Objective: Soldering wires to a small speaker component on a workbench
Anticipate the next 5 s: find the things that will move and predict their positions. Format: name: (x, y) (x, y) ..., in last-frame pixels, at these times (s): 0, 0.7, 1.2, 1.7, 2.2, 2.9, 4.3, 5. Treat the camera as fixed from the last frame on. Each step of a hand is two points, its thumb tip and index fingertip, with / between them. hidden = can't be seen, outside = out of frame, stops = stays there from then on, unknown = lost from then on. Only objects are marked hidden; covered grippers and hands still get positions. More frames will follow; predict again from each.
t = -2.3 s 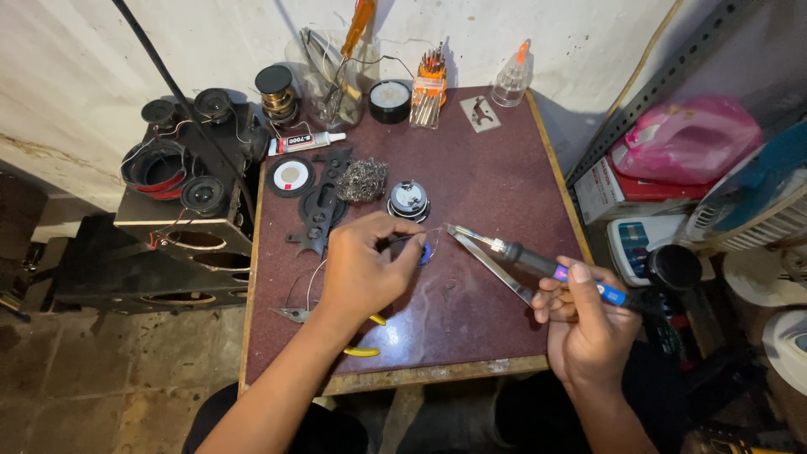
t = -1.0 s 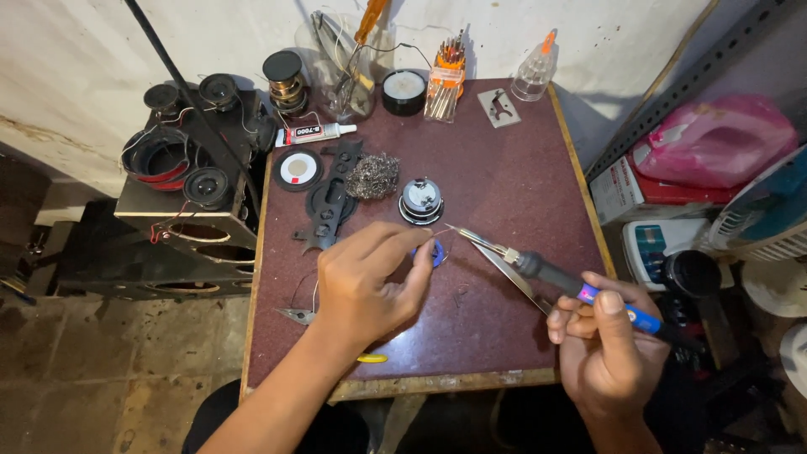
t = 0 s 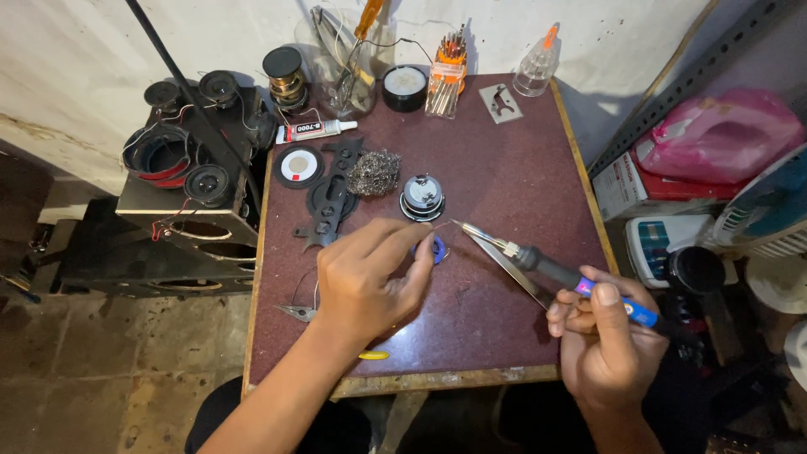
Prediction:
blue and black soldering iron: (567, 277) (590, 259) (591, 256) (581, 267) (570, 275) (567, 276) stops
thin reddish wire: (435, 228) (441, 249) (446, 261) (429, 231) (443, 237) stops
left hand: (428, 233)/(429, 235) (435, 258)/(436, 252) (440, 268)/(436, 266) (422, 239)/(425, 231) (436, 242)/(437, 238) stops
right hand: (603, 289)/(586, 273) (630, 278)/(617, 262) (632, 274)/(616, 257) (626, 274)/(604, 268) (604, 277)/(588, 273) (601, 282)/(584, 275) stops

